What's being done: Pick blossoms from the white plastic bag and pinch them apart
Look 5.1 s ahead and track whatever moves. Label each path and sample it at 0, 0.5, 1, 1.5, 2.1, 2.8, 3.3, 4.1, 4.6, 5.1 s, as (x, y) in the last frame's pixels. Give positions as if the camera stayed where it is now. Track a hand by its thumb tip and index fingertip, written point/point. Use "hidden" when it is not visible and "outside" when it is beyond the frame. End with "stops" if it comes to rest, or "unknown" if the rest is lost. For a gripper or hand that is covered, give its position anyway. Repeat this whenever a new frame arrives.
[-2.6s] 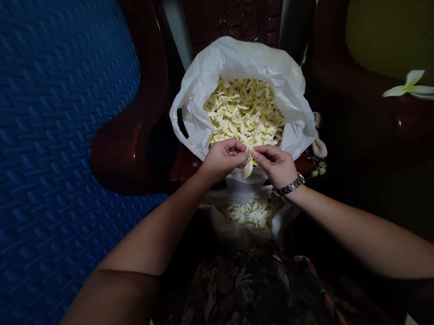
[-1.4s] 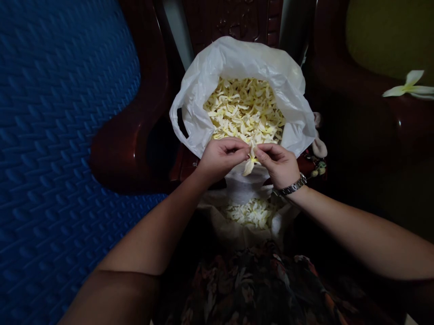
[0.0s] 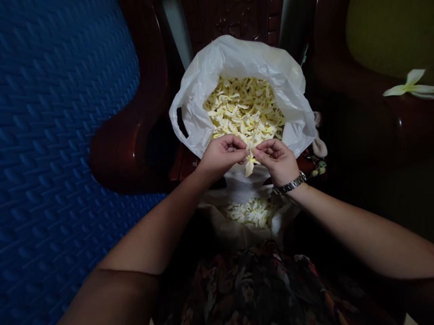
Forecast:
left hand: (249, 153)/(245, 148) (244, 153)/(240, 157) (245, 152)/(244, 160) (246, 151)/(243, 157) (210, 125)/(206, 130) (251, 156)/(248, 159) (252, 159)/(253, 157) (251, 158)/(249, 160) (248, 155)/(246, 158) (245, 154)/(244, 160)
right hand: (252, 151)/(255, 151) (248, 153)/(247, 151) (248, 152)/(245, 150) (255, 142)/(255, 147) unknown

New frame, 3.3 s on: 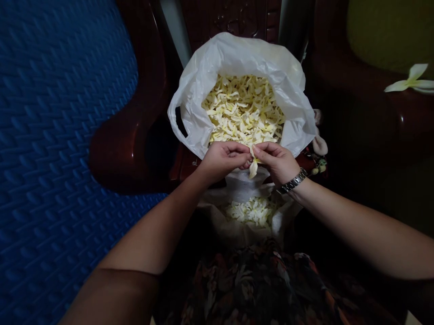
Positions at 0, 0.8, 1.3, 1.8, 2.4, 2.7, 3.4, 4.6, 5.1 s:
white and yellow blossom: (254, 163) (252, 166) (247, 163) (248, 162) (264, 144) (282, 126) (240, 158) (252, 167) (251, 165)
left hand: (251, 158)/(252, 156) (250, 157)/(248, 159) (247, 153)/(245, 157) (243, 153)/(243, 159) (218, 137)/(218, 139) (208, 132)/(208, 134) (238, 155)/(237, 157) (248, 159)/(248, 163) (248, 155)/(244, 158)
right hand: (252, 148)/(253, 151) (250, 151)/(252, 153) (248, 153)/(254, 149) (251, 153)/(247, 152) (267, 137)/(268, 138) (285, 130)/(286, 130) (249, 158)/(249, 145) (249, 153)/(252, 157) (249, 154)/(252, 153)

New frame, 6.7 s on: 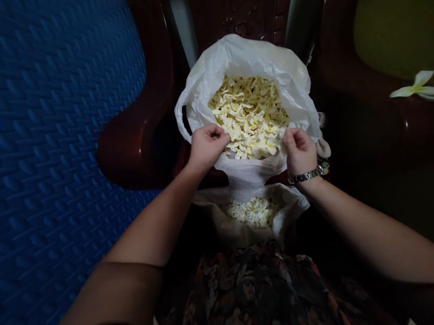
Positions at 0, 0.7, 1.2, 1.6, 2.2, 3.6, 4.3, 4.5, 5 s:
white and yellow blossom: (278, 137) (239, 148) (254, 162) (255, 163) (255, 164) (254, 160) stops
left hand: (226, 137)/(224, 139) (235, 141)/(230, 144) (253, 155)/(250, 158) (253, 157)/(252, 158) (252, 156)/(252, 159) (256, 150)/(252, 148) (254, 152)/(258, 152) (256, 152)/(258, 153) (259, 151)/(260, 153)
right hand: (288, 129)/(285, 138) (251, 171)/(249, 148) (255, 152)/(257, 153) (255, 151)/(258, 154) (255, 151)/(258, 154) (257, 148)/(260, 151) stops

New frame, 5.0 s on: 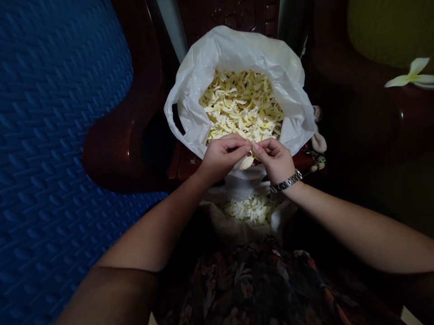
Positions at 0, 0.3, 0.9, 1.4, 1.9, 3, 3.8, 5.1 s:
white and yellow blossom: (248, 159) (248, 159) (246, 160) (246, 159) (248, 158) (246, 158) (236, 151) (229, 165)
left hand: (252, 149)/(254, 151) (250, 148)/(253, 151) (249, 147)/(250, 153) (248, 149)/(249, 152) (251, 151)/(252, 151) (248, 149)/(247, 150) (244, 145)/(244, 152) (234, 153)/(231, 157)
right hand: (251, 144)/(255, 150) (251, 144)/(255, 150) (249, 145)/(255, 151) (248, 146)/(254, 151) (252, 143)/(255, 149) (249, 146)/(254, 151) (247, 147)/(253, 148) (248, 183)/(251, 180)

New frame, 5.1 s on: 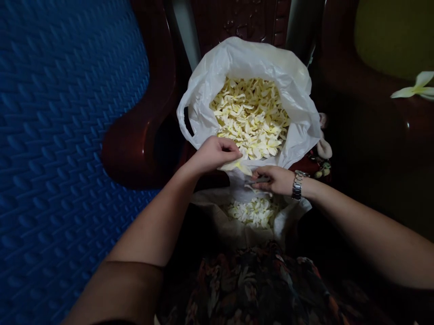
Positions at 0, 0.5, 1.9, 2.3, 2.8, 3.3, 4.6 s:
white and yellow blossom: (237, 166) (251, 172) (256, 163) stops
left hand: (242, 155)/(239, 159) (250, 163)/(251, 168) (257, 157)/(249, 151) (257, 157)/(255, 158) (255, 157)/(255, 160) stops
right hand: (254, 185)/(256, 182) (250, 162)/(258, 160) (253, 155)/(256, 153) (257, 151)/(261, 151) stops

